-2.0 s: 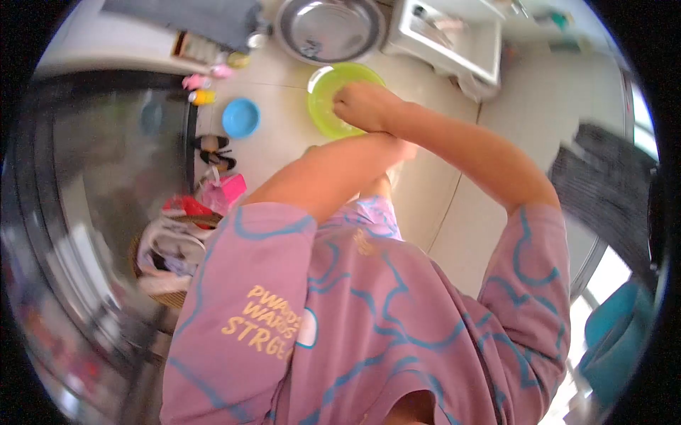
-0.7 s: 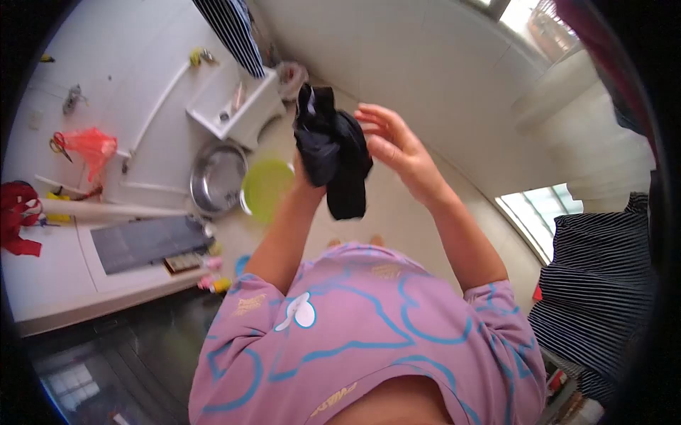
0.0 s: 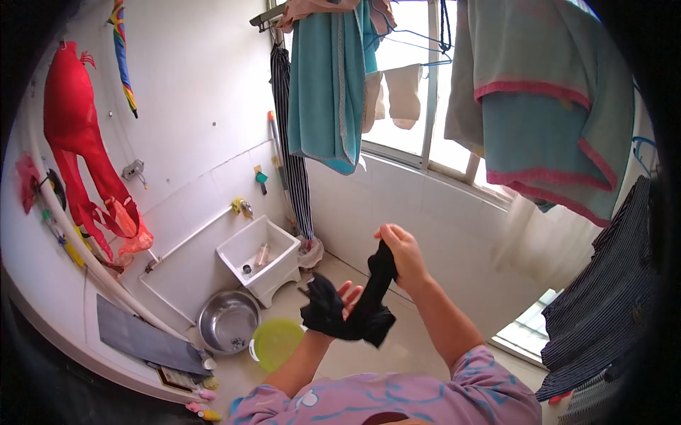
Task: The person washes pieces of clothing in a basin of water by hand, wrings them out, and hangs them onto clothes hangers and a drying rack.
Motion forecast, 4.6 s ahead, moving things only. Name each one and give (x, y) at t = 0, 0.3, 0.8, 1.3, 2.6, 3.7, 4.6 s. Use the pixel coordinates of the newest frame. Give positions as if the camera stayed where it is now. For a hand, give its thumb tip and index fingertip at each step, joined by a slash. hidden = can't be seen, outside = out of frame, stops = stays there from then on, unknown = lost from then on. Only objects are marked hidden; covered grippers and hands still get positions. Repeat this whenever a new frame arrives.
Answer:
black underwear: (356, 313) (329, 282) (337, 287) (339, 277) (342, 277) (362, 297) (354, 296)
left hand: (322, 290)/(346, 284) (296, 294)/(309, 285) (309, 249)/(323, 241) (312, 256)/(328, 250) (284, 248)/(288, 247) (330, 283)/(329, 268) (338, 278)/(341, 281)
right hand: (382, 229)/(376, 241) (397, 200)/(390, 207) (360, 238)/(354, 245) (358, 239)/(356, 229) (362, 246)/(366, 247) (348, 278)/(353, 279) (399, 170)/(390, 179)

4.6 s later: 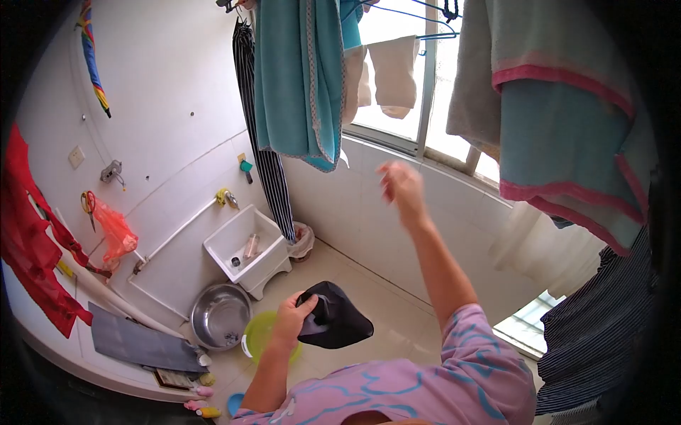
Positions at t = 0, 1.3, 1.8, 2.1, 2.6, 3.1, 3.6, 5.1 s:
black underwear: (334, 317) (301, 349) (290, 353) (287, 358) (294, 362) (306, 365) (310, 411) outside
beige cloth: (385, 76) (385, 76) (374, 73) (357, 70) (370, 81) (336, 265) (331, 347) hidden
left hand: (316, 297)/(320, 299) (286, 327)/(290, 326) (275, 334)/(279, 333) (273, 339)/(276, 337) (278, 341)/(281, 338) (294, 355)/(293, 347) (300, 397)/(303, 400) outside
right hand: (387, 170)/(377, 180) (400, 87)/(423, 84) (382, 85)/(381, 89) (348, 81)/(348, 84) (357, 118)/(357, 122) (365, 271)/(368, 273) (322, 347)/(327, 341) (337, 271)/(334, 268)

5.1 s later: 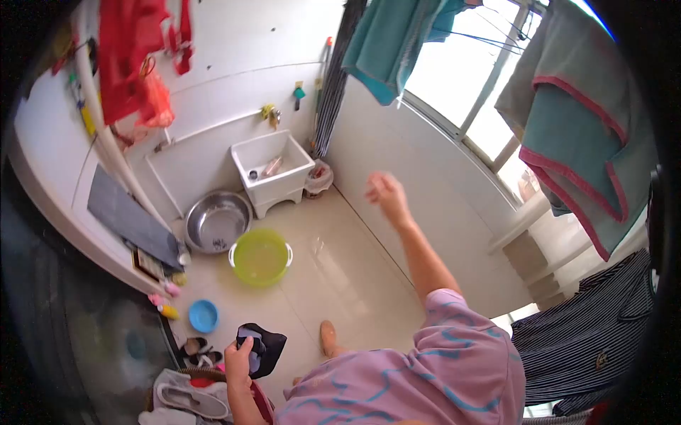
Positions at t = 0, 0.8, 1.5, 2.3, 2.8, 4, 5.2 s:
black underwear: (262, 348) (285, 276) (272, 247) (286, 251) (256, 212) (319, 169) (277, 178)
blue wire hanger: (484, 32) (484, 32) (490, 17) (464, 31) (344, 176) (363, 155) (350, 138)
left hand: (249, 337)/(253, 338) (260, 252)/(262, 253) (257, 224)/(260, 226) (275, 228)/(275, 229) (238, 193)/(241, 183) (316, 132)/(306, 131) (290, 122)/(279, 128)
right hand: (372, 180)/(368, 179) (508, 57)/(506, 56) (507, 25)/(498, 23) (477, 49)/(462, 46) (424, 190)/(410, 184) (432, 189)/(419, 176) (307, 186)/(307, 164)

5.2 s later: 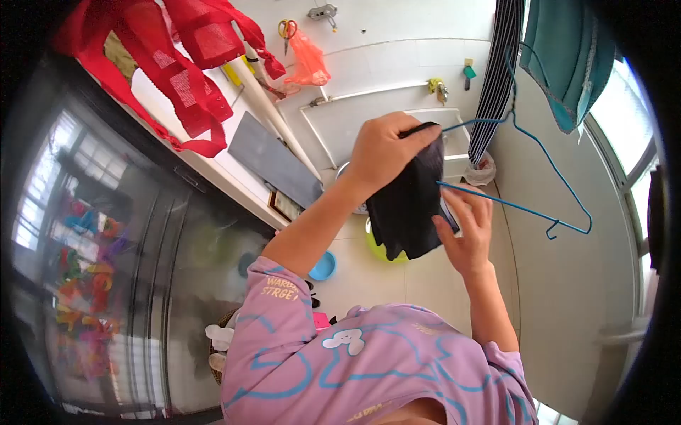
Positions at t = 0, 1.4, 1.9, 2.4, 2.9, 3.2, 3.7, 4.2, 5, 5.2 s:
black underwear: (408, 197) (423, 198) (424, 209) (453, 211) (454, 202) (489, 210) (549, 194) hidden hidden hidden
blue wire hanger: (509, 165) (423, 152) (430, 168) (445, 159) (470, 156) (499, 168) (583, 117) hidden hidden hidden
left hand: (435, 133)/(423, 135) (366, 133)/(353, 127) (378, 152)/(369, 145) (403, 155)/(396, 159) (398, 122)/(404, 139) (414, 173)/(409, 169) (491, 127)/(487, 131) unknown
right hand: (441, 213)/(446, 190) (497, 240)/(501, 238) (497, 235)/(505, 232) (511, 207)/(510, 202) (531, 209)/(525, 199) (556, 222)/(555, 211) (630, 233)/(629, 213) (540, 272)/(536, 267) (520, 267)/(514, 263) (600, 147)/(603, 125)

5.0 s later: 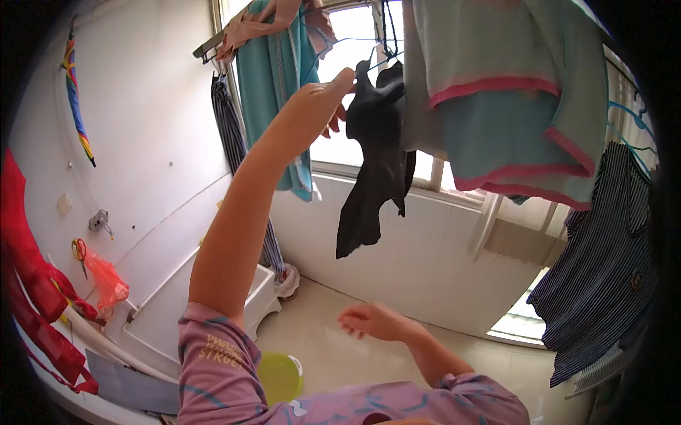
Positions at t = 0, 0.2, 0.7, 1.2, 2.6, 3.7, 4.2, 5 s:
black underwear: (378, 149) (352, 260) stops
blue wire hanger: (351, 51) (351, 51) (340, 40) (328, 61) hidden hidden (76, 263) (238, 349)
red bra: (37, 276) (37, 276) (37, 276) (37, 276) hidden hidden (52, 334) (135, 375)
left hand: (354, 77)/(348, 105) (279, 86)/(281, 82) (222, 311)/(233, 307) (228, 343)/(235, 337) unknown
right hand: (348, 317)/(343, 319) (310, 207)/(305, 190) (313, 47)/(329, 41) (298, 77)/(304, 70) unknown

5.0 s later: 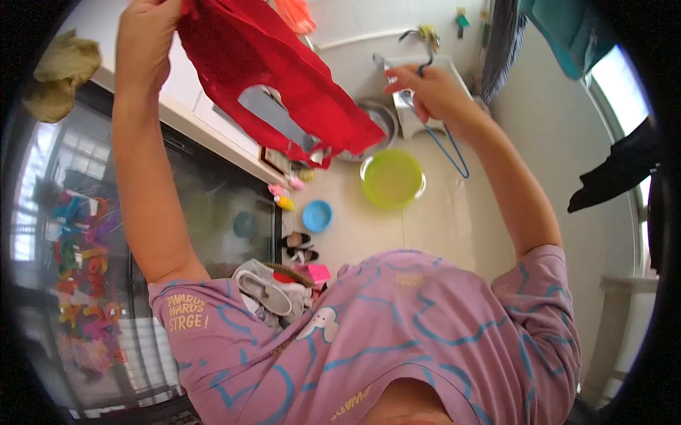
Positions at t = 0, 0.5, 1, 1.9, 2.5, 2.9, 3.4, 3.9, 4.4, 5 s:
blue wire hanger: (431, 119) (404, 199) (441, 177) (417, 176) (414, 184) (423, 158) (447, 156) (451, 149) (443, 152) (455, 149)
red bra: (266, 74) (281, 78) (299, 114) (343, 100) (343, 97) (385, 140) (389, 136) (394, 140) (398, 144) (422, 152)
left hand: outside (241, 9)/outside (247, 82)/(251, 71) (333, 50)/(330, 39) (354, 53)/(353, 41) (386, 111)/(404, 106) (378, 112)/(388, 107) (379, 114)/(395, 105) (402, 92)/(400, 81) (391, 124)/(393, 122)
right hand: (395, 69)/(388, 77) (382, 155)/(379, 176) (446, 134)/(444, 141) (439, 152)/(429, 136) (428, 153)/(415, 150) (439, 117)/(424, 116) (429, 90)/(414, 97) (434, 91)/(420, 102) (411, 117)/(404, 111) (438, 106)/(427, 112)

